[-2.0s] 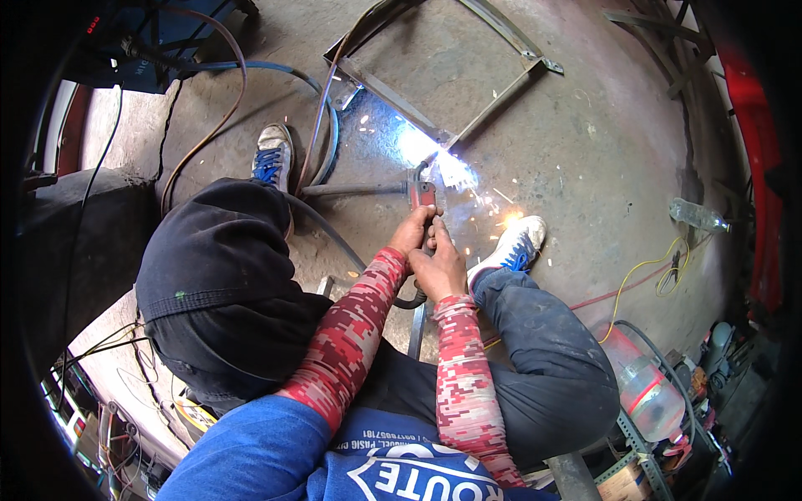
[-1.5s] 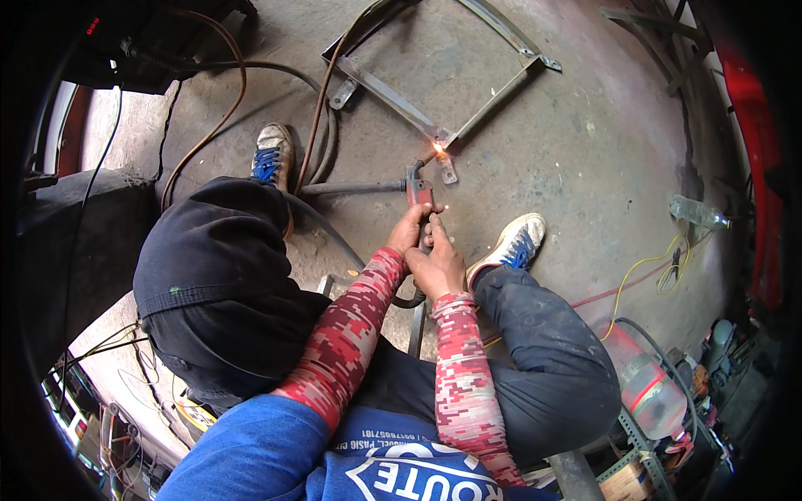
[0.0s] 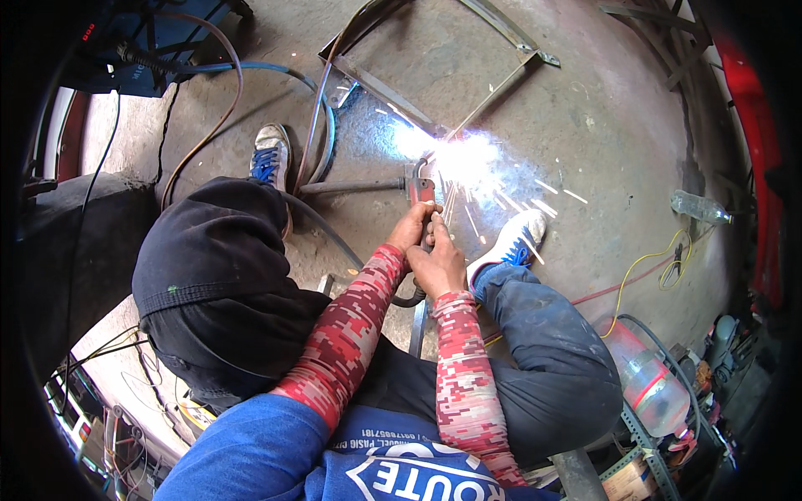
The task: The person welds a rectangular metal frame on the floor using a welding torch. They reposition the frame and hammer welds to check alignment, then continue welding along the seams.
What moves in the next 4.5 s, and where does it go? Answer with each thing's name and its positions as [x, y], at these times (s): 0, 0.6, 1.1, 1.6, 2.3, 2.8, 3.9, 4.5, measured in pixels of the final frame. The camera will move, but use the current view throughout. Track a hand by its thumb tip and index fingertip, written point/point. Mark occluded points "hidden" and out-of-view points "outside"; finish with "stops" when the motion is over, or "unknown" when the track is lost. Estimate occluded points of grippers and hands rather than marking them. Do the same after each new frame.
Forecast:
red-handled welding torch: [424, 190] [423, 191] [424, 192] [424, 192] [425, 193] [424, 193] [520, 214] [420, 205]
left hand: [431, 199]/[443, 208] [430, 200]/[444, 207] [431, 201]/[443, 209] [431, 201]/[444, 209] [430, 201]/[443, 209] [431, 201]/[444, 211] [371, 164]/[387, 170] [373, 196]/[441, 257]
right hand: [415, 244]/[438, 215] [413, 242]/[438, 214] [415, 244]/[439, 215] [414, 246]/[438, 215] [414, 247]/[439, 215] [415, 245]/[439, 216] [451, 299]/[448, 285] [369, 318]/[410, 279]

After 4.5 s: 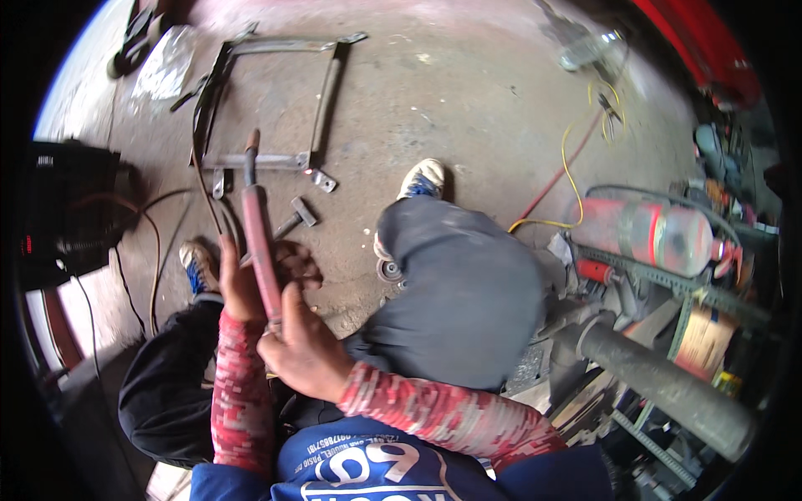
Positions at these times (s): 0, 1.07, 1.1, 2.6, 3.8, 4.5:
red-handled welding torch: [256, 225] [340, 171] [356, 185] [460, 209] [446, 221] [463, 209]
small hammer: [283, 230] hidden hidden [316, 80] [311, 243] [241, 227]
rectangular metal frame: [271, 104] [271, 104] [271, 104] [271, 104] [314, 135] [268, 122]
left hand: [221, 241]/[302, 251] [291, 254]/[309, 220] [295, 258]/[314, 229] [322, 82]/[323, 84] [300, 260]/[298, 244] [235, 241]/[227, 243]
right hand: [270, 325]/[289, 280] [296, 240]/[296, 226] [304, 239]/[298, 233] [408, 242]/[385, 242] [410, 260]/[374, 268] [455, 259]/[408, 267]

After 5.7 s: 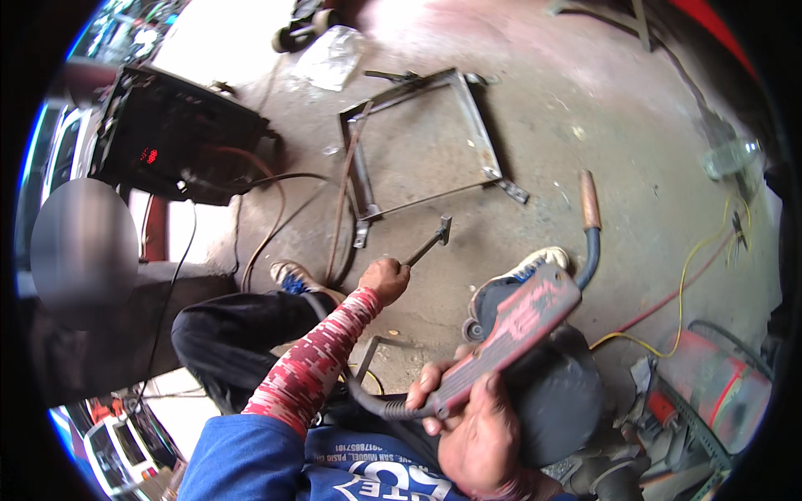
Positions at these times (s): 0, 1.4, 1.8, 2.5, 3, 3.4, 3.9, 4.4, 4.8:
red-handled welding torch: [529, 318] [499, 274] [444, 281] [494, 219] [486, 211] stops
small hammer: [421, 252] [373, 255] [388, 284] [393, 227] stops
left hand: [407, 267]/[396, 275] [346, 284]/[345, 287] [402, 311]/[418, 294] [502, 236]/[486, 229] [497, 226]/[479, 220] stops
right hand: [499, 371]/[460, 355] [474, 307]/[469, 303] [424, 323]/[432, 320] [497, 224]/[489, 241] [494, 215]/[487, 231] stops

